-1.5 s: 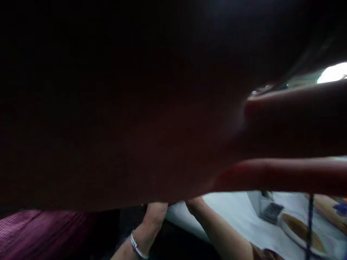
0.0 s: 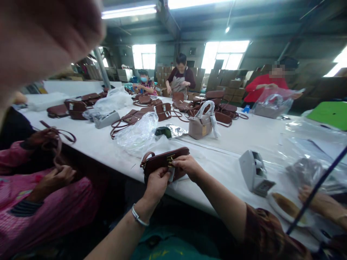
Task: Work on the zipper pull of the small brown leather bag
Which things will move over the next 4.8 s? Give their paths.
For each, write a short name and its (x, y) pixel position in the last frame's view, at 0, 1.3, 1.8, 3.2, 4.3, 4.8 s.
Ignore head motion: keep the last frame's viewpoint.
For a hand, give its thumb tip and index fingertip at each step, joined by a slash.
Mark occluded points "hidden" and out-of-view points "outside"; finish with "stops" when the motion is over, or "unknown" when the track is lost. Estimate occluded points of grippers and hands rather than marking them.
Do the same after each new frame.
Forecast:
left hand: (172, 172)/(173, 171) (170, 170)/(170, 168) (171, 170)/(171, 169) (170, 168)/(171, 168) (172, 167)/(173, 166) (175, 166)/(175, 166)

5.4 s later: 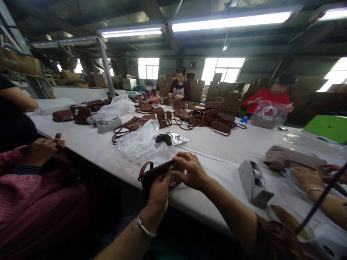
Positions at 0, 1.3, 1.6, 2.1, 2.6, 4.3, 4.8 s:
small brown leather bag: (162, 176) (172, 186) (173, 189) (170, 184) (170, 184) (166, 177) (170, 179)
left hand: (173, 172)/(174, 171) (175, 173)/(177, 178) (176, 179)/(176, 177) (176, 181)/(175, 183) (177, 178)/(176, 177) (173, 176)/(171, 173) (176, 177)/(172, 174)
right hand: (174, 173)/(172, 160) (179, 175)/(175, 167) (179, 176)/(175, 169) (178, 176)/(174, 168) (180, 181)/(175, 180) (263, 189)/(261, 192) (261, 198)/(260, 202)

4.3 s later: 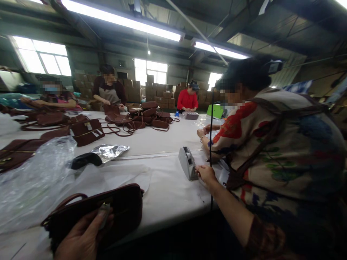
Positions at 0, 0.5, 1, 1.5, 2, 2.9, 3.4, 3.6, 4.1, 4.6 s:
small brown leather bag: (97, 218) (102, 218) (105, 221) (103, 223) (106, 221) (107, 217) (106, 220) stops
left hand: (108, 209)/(105, 207) (111, 209)/(107, 208) (114, 213)/(115, 210) (113, 215)/(116, 208) (114, 216)/(118, 209) (116, 210)/(117, 211) (115, 216)/(115, 215) (115, 217)/(113, 216) (116, 218)/(113, 215) (115, 220)/(117, 217)
right hand: (196, 166)/(196, 169) (196, 174)/(196, 178) (115, 220)/(113, 227) (115, 211)/(116, 219) (113, 207)/(121, 215) (120, 212)/(118, 217) (114, 217)/(115, 220) (112, 219)/(114, 221) (128, 209)/(124, 214) (116, 215)/(115, 218)

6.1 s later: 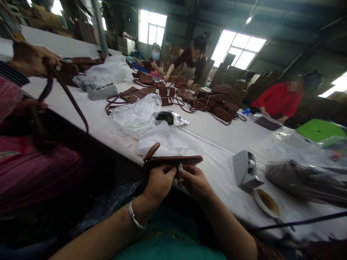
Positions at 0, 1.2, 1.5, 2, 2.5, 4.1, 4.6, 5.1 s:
small brown leather bag: (173, 164) (173, 164) (172, 164) (172, 165) (173, 163) (164, 157) (164, 158) (172, 161)
left hand: (177, 166)/(179, 172) (176, 173)/(185, 169) (175, 176)/(182, 169) (181, 171)/(181, 168) (177, 167)/(182, 167) (176, 163)/(176, 160) (176, 165)/(176, 160) (182, 163)/(182, 164)
right hand: (181, 171)/(179, 169) (180, 170)/(176, 170) (179, 171)/(175, 169) (177, 171)/(177, 168) (182, 170)/(183, 169) (258, 167)/(258, 168) (254, 186)/(253, 189) (191, 171)/(189, 176)

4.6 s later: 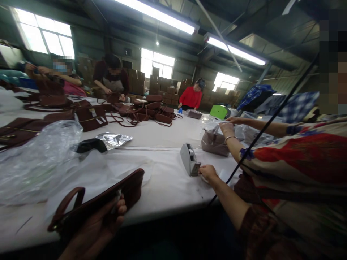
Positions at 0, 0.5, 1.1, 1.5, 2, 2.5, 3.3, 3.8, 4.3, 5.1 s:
small brown leather bag: (100, 206) (112, 203) (110, 208) (109, 208) (109, 205) (101, 210) (101, 211) stops
left hand: (121, 203)/(121, 196) (125, 198)/(127, 198) (125, 200)/(128, 198) (124, 201)/(129, 197) (122, 203)/(123, 202) (114, 217)/(114, 209) (114, 217)/(115, 214) (118, 213)/(121, 212) (111, 227)/(110, 214) (110, 215)/(112, 212)
right hand: (200, 171)/(201, 174) (134, 205)/(134, 211) (130, 195)/(137, 202) (131, 197)/(130, 206) (124, 201)/(122, 202) (111, 211)/(113, 214) (119, 208)/(113, 209) (116, 214)/(112, 217) (114, 212)/(114, 215) (116, 211)/(108, 216)

